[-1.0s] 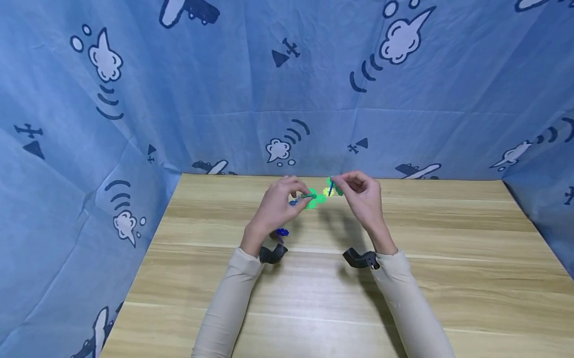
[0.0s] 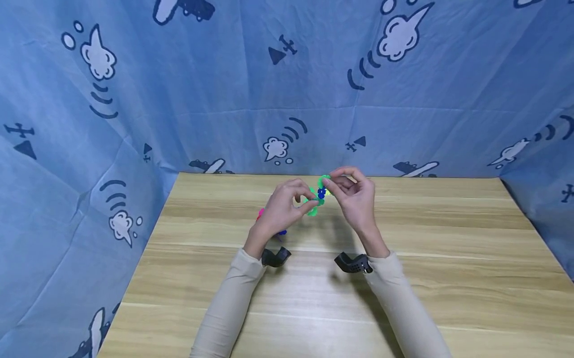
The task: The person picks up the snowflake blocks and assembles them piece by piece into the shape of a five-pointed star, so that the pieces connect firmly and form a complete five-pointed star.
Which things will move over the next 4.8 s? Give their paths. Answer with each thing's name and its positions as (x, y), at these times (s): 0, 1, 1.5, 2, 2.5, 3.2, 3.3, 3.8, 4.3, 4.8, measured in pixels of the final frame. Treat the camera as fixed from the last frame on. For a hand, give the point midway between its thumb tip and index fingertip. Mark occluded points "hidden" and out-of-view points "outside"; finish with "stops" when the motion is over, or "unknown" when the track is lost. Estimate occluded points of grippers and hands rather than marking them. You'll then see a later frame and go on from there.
small blue and green snowflake block cluster: (323, 188) (319, 186) (320, 186) (320, 185) (319, 184) (314, 182) (313, 182) (310, 188) (306, 188) (301, 185)
left hand: (328, 203) (325, 199) (324, 198) (322, 197) (323, 194) (323, 194) (322, 195) (321, 189) (321, 188) (317, 186)
right hand: (337, 180) (329, 185) (328, 187) (326, 187) (328, 184) (330, 182) (331, 182) (329, 189) (323, 188) (324, 176)

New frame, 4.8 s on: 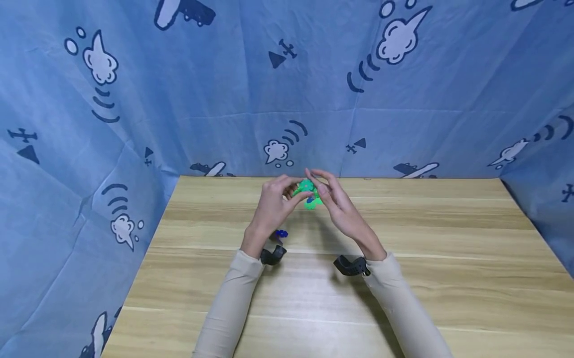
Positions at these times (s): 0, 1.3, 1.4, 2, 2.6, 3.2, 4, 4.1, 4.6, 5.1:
single green snowflake block: (311, 206) (314, 206) (316, 207) (323, 185) (318, 187) (315, 186) stops
right hand: (325, 178) (326, 207) (328, 206) (336, 187) (331, 188) (327, 189) (325, 190) (325, 191) (325, 189) (328, 187)

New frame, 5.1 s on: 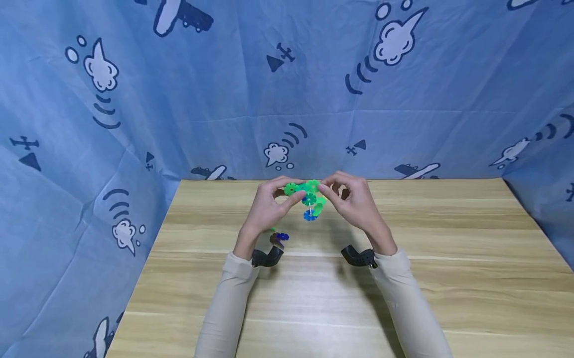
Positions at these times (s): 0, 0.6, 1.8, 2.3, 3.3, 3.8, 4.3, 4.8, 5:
green, blue and white snowflake block chain: (308, 198) (303, 203) (278, 188) (278, 188) (290, 193) (300, 196) (305, 194) (309, 199) (306, 198)
small blue and green snowflake block cluster: (297, 189) (293, 203) (268, 190) (268, 190) (280, 195) (290, 198) (295, 196) (299, 201) (294, 198)
single green snowflake block: (312, 186) (305, 191) (270, 176) (271, 175) (285, 180) (296, 183) (301, 182) (306, 190) (306, 192)
brown, purple and blue snowflake block cluster: (279, 238) (279, 238) (278, 239) (283, 234) (320, 189) (326, 188) (327, 178) (322, 179) (320, 183)
left hand: (316, 188) (313, 192) (279, 175) (279, 175) (294, 180) (304, 182) (309, 181) (316, 190) (316, 192)
right hand: (328, 189) (319, 193) (294, 233) (299, 230) (334, 184) (339, 182) (338, 173) stops

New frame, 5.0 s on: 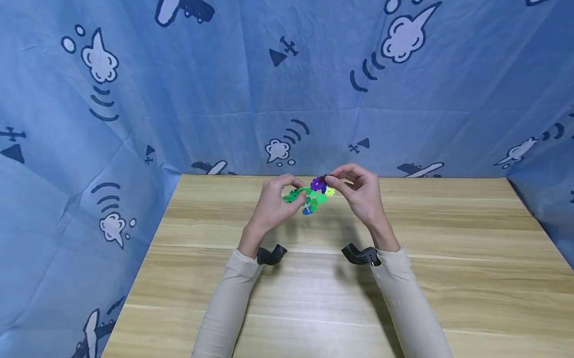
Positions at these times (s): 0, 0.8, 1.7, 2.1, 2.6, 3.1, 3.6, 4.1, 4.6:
green, blue and white snowflake block chain: (305, 198) (305, 205) (310, 209) (308, 213) (305, 210) (306, 207) (306, 206) (308, 203) (309, 201)
small blue and green snowflake block cluster: (293, 197) (296, 203) (302, 213) (300, 216) (298, 209) (299, 206) stops
left hand: (316, 192) (319, 198) (321, 204) (320, 203) (318, 196) (317, 191) (317, 191) (315, 186) (311, 183)
right hand: (338, 177) (334, 184) (323, 189) (319, 191) (322, 186) (323, 184) (322, 185) (327, 180) (327, 182)

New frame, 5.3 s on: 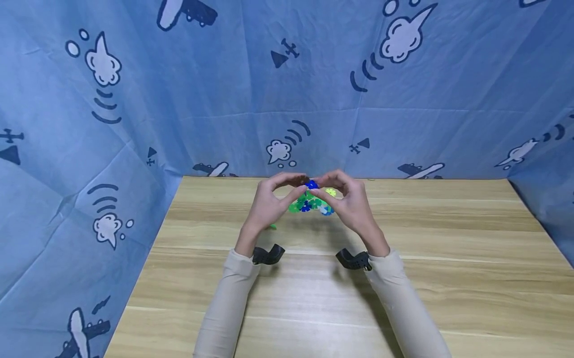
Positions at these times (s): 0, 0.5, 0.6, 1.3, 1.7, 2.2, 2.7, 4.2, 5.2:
brown, purple and blue snowflake block cluster: (309, 184) (307, 184) (307, 184) (298, 185) (291, 180) (290, 181) (290, 181) (301, 185) (302, 191)
single yellow snowflake block: (331, 192) (331, 192) (331, 192) (331, 192) (331, 192) (332, 194) (330, 200) (319, 188) (318, 189)
right hand: (325, 189) (324, 190) (325, 189) (333, 178) (341, 190) (342, 195) (344, 200) (331, 191) (329, 192)

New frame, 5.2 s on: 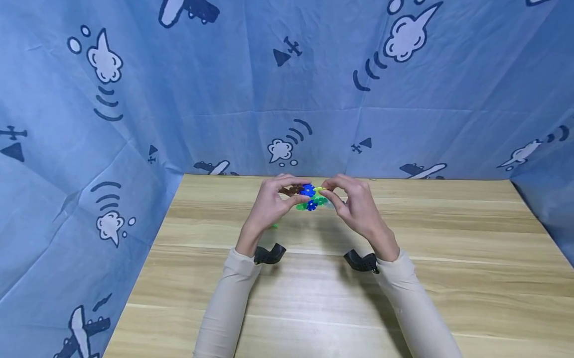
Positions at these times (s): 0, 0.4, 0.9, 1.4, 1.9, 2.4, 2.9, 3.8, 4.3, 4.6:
green, blue and white snowflake block chain: (317, 202) (317, 203) (318, 202) (317, 204) (317, 202) (314, 205) (295, 198) (282, 189) (285, 190) (288, 191)
small blue and green snowflake block cluster: (310, 206) (312, 206) (312, 205) (312, 208) (311, 206) (307, 209) (286, 203) (275, 196) (277, 197) (280, 198)
brown, purple and blue snowflake block cluster: (303, 190) (303, 191) (303, 191) (304, 189) (303, 187) (292, 192) (270, 185) (256, 183) stops
single yellow snowflake block: (319, 189) (320, 190) (319, 189) (320, 186) (320, 186) (313, 191) (289, 183) (273, 176) (276, 177) (280, 178)
red, yellow and green snowflake block cluster: (274, 226) (274, 226) (274, 226) (274, 226) (274, 226) (274, 226) (274, 226) (274, 226) (278, 213) (299, 201)
left hand: (321, 190) (321, 192) (321, 192) (321, 190) (321, 188) (321, 191) (298, 182) (283, 175) (285, 176) (288, 177)
right hand: (331, 192) (331, 192) (330, 192) (332, 190) (334, 190) (326, 193) (327, 188) (279, 219) (298, 216) (319, 205)

